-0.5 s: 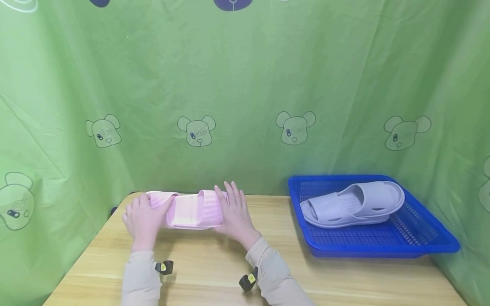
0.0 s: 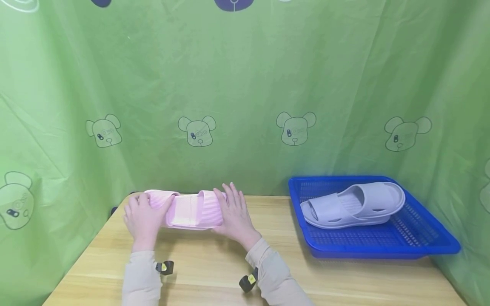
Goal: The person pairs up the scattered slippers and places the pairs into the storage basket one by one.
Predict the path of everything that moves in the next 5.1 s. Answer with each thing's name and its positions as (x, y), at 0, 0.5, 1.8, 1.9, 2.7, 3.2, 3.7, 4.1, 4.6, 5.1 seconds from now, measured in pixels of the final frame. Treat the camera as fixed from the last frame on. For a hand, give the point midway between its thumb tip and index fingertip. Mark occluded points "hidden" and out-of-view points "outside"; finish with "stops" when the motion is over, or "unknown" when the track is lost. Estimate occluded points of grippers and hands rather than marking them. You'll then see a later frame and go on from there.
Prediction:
pink slipper: (174, 209) (174, 208) (176, 208) (177, 207) (180, 207) (181, 207) (182, 208) (183, 205) (185, 202) (189, 202)
left hand: (176, 197) (174, 195) (179, 191) (180, 191) (183, 191) (186, 192) (187, 192) (189, 192) (194, 193) (198, 202)

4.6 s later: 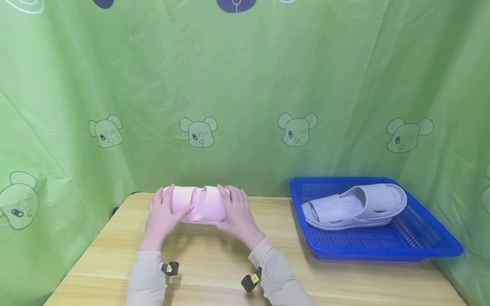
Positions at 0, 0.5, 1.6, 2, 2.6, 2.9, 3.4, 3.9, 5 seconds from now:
pink slipper: (187, 202) (191, 203) (193, 203) (194, 204) (195, 204) (196, 204) (196, 204) (198, 202) (210, 198)
pink slipper: (211, 205) (214, 203) (216, 203) (216, 203) (216, 203) (216, 203) (217, 203) (220, 201) (233, 197)
left hand: (195, 194) (199, 203) (200, 205) (201, 205) (202, 206) (203, 206) (203, 205) stops

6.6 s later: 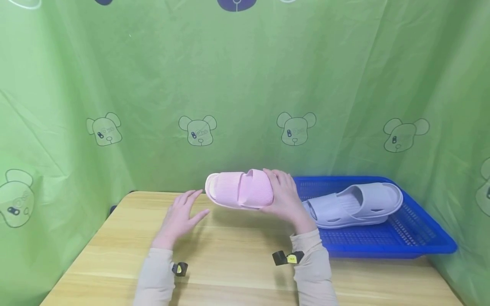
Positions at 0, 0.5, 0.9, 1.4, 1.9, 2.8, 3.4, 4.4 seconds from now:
pink slipper: (231, 189) (237, 186) (240, 190) (247, 193) (258, 195) (274, 199) (287, 200) (307, 198)
pink slipper: (254, 189) (260, 186) (262, 189) (271, 192) (283, 195) (301, 200) (316, 200) (339, 199)
left hand: (218, 199) (226, 201) (230, 203) (237, 209) (247, 215) (262, 222) (274, 223) (291, 225)
right hand: (273, 189) (279, 187) (280, 189) (289, 193) (302, 196) (320, 200) (333, 202) (355, 200)

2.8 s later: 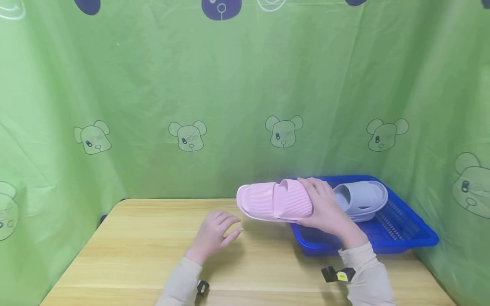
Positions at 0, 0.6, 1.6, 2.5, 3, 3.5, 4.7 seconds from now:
pink slipper: (265, 201) (277, 201) (297, 198) (314, 200) (320, 200) (328, 203) (328, 217)
pink slipper: (291, 200) (305, 199) (326, 198) (346, 199) (353, 200) (362, 203) (357, 214)
left hand: (254, 224) (265, 224) (281, 225) (298, 233) (306, 239) (312, 243) unknown
right hand: (309, 200) (321, 201) (342, 198) (361, 200) (369, 200) (377, 201) (371, 214)

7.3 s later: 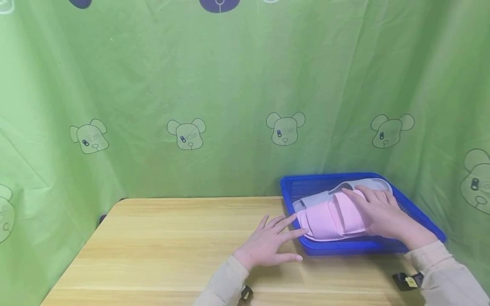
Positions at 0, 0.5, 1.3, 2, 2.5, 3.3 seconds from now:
right hand: (364, 209) (359, 209) (351, 207) (352, 206) stops

